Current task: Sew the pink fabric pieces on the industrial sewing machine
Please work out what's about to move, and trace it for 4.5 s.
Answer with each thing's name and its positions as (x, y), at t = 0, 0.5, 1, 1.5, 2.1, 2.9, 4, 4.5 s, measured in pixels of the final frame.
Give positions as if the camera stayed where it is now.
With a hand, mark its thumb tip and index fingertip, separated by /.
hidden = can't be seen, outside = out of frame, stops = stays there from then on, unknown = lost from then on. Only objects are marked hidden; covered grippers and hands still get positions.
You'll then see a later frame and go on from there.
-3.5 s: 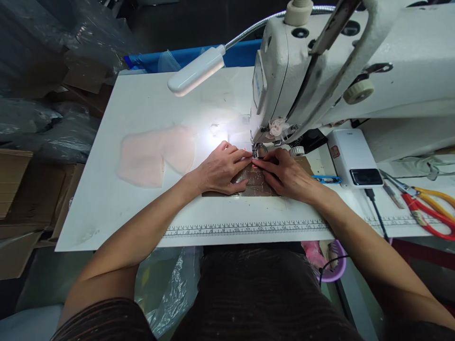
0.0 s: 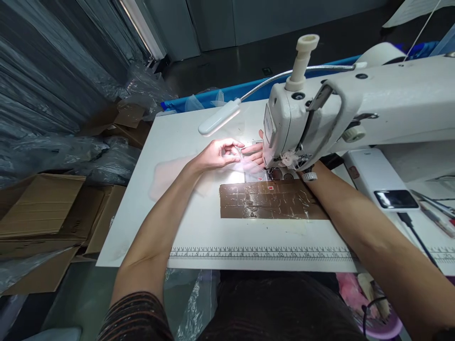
sheer pink fabric piece: (243, 154) (238, 140) (231, 135) hidden hidden hidden hidden hidden
sheer pink fabric piece: hidden hidden hidden hidden (173, 184) (261, 228) (255, 202) (255, 199)
left hand: (240, 160)/(244, 150) (233, 141)/(227, 151) (226, 140)/(231, 135) (226, 138)/(226, 131) (164, 172)/(166, 170) (272, 242)/(274, 237) (252, 186)/(251, 191) (249, 195)/(243, 181)

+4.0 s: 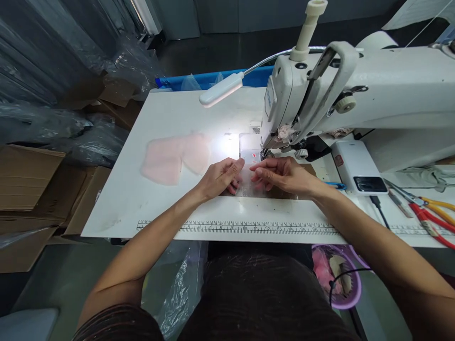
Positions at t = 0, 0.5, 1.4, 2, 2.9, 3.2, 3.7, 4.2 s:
left hand: (246, 163)/(244, 172) (242, 175)/(237, 162) (245, 175)/(237, 161) (244, 167)/(236, 158) (256, 174)/(262, 159) stops
right hand: (254, 172)/(252, 175) (265, 177)/(254, 170) (272, 177)/(260, 173) (274, 188)/(261, 187) (271, 183)/(260, 178) stops

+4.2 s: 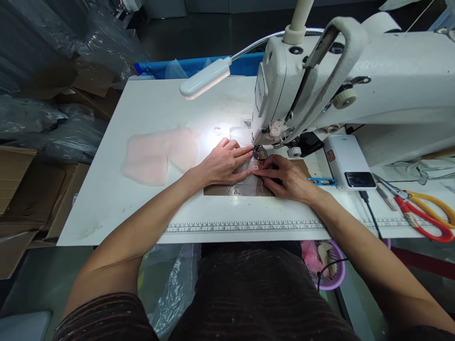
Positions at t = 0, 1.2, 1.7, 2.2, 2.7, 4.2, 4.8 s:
sheer pink fabric piece: (245, 171) (245, 164) (247, 157) (249, 165) (248, 162) (246, 154) (246, 150)
left hand: (249, 174)/(255, 157) (252, 172)/(252, 163) (249, 164)/(249, 151) (249, 180)/(249, 178) (251, 169)/(248, 172) (249, 181)/(252, 177) (249, 181)/(252, 169)
right hand: (264, 179)/(252, 177) (264, 178)/(252, 169) (268, 172)/(256, 165) (276, 167)/(264, 164) (259, 176)/(255, 168) (265, 172)/(254, 165) (265, 174)/(254, 167)

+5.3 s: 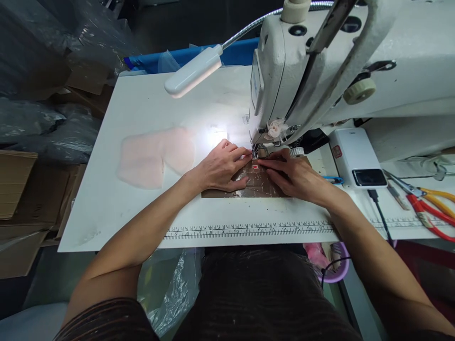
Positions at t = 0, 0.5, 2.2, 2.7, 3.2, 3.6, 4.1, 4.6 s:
sheer pink fabric piece: (243, 142) (240, 137) (221, 125) (215, 121) (223, 106) hidden hidden hidden
left hand: (247, 177)/(252, 161) (245, 173)/(252, 159) (215, 126)/(222, 116) (207, 114)/(213, 108) (223, 99)/(222, 99) (218, 118)/(220, 118) (128, 141)/(124, 139) (126, 145)/(128, 144)
right hand: (268, 172)/(256, 162) (282, 144)/(283, 160) unknown

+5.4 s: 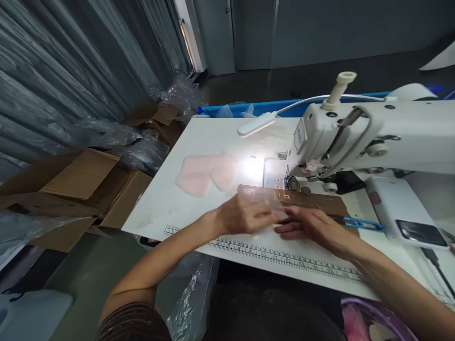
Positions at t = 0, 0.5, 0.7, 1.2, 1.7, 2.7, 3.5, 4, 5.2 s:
sheer pink fabric piece: (267, 205) (297, 232) (288, 207) (289, 208) (264, 202) (265, 201) (266, 201) (267, 201) (274, 197)
left hand: (268, 221)/(278, 220) (272, 218)/(293, 211) (269, 199)/(274, 189) (272, 213)/(273, 205) (263, 200)/(260, 183) (260, 198)/(257, 178) (260, 193)/(257, 172) (260, 196)/(257, 173) (281, 197)/(284, 194)
right hand: (291, 208)/(277, 217) (293, 236)/(281, 234) (302, 198)/(305, 204) (301, 203)/(311, 206) (282, 196)/(276, 191) (292, 206)/(277, 200) (294, 204)/(280, 197) (293, 204)/(279, 198) (298, 211)/(283, 207)

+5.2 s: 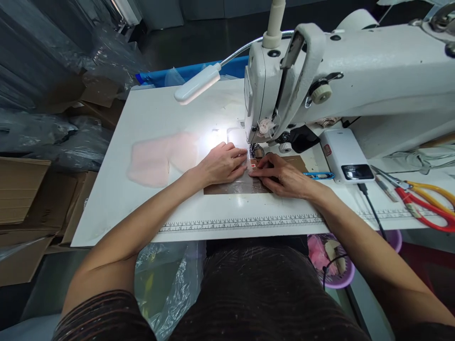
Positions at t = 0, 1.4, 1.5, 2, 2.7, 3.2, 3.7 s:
sheer pink fabric piece: (241, 170) (242, 171) (242, 170) (244, 169) (242, 157) (241, 150) (241, 143)
left hand: (246, 168)/(250, 165) (248, 167)/(250, 155) (249, 167)/(249, 156) (247, 174)/(249, 168) (250, 165)/(249, 160) (248, 170)/(249, 168) (247, 170)/(249, 162)
right hand: (263, 178)/(249, 178) (264, 175)/(251, 174) (265, 175)/(251, 174) (263, 174)/(250, 171) (263, 173)/(249, 166) (262, 173)/(249, 165) (264, 170)/(253, 162)

